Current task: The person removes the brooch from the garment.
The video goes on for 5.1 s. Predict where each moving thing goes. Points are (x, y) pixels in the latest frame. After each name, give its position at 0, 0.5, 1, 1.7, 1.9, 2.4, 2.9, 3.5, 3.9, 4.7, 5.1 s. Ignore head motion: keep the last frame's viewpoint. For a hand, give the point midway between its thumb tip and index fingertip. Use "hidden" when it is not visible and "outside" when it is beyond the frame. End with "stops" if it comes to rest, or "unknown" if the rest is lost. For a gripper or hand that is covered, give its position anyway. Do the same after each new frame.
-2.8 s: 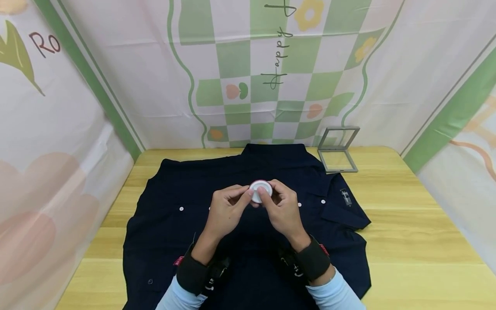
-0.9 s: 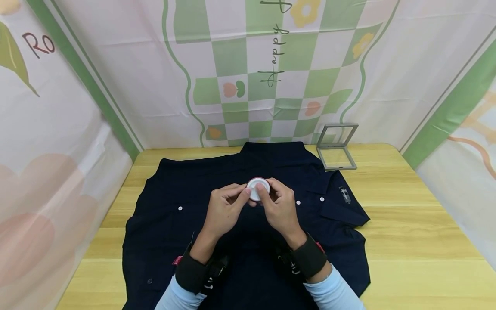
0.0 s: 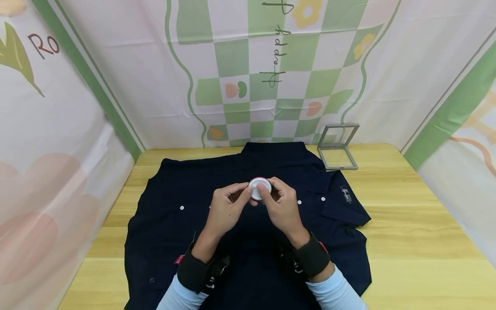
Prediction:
round red brooch with a yellow star: (260, 189) (255, 194) (251, 197) (252, 196) (251, 196) (252, 197) (254, 200) (257, 203) (261, 199) (272, 192) (299, 179)
left hand: (263, 188) (259, 192) (256, 196) (257, 196) (256, 197) (257, 199) (257, 205) (262, 210) (261, 206) (269, 205) (300, 199)
right hand: (266, 188) (262, 195) (264, 196) (271, 195) (272, 196) (272, 195) (269, 194) (268, 198) (273, 192) (286, 185) (314, 174)

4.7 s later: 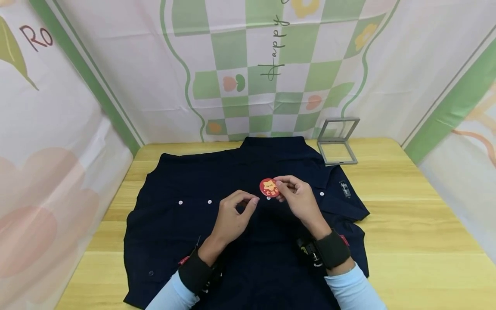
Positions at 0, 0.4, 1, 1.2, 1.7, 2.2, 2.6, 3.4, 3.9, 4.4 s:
round red brooch with a yellow star: (270, 188) (298, 174) (317, 162) (322, 158) (329, 153) (340, 145) (342, 141) (341, 147) (338, 153) hidden
left hand: (267, 200) (298, 194) (319, 189) (323, 190) (331, 190) stops
right hand: (284, 180) (312, 169) (332, 157) (337, 154) (344, 148) (357, 140) (358, 136) (356, 142) (353, 147) unknown

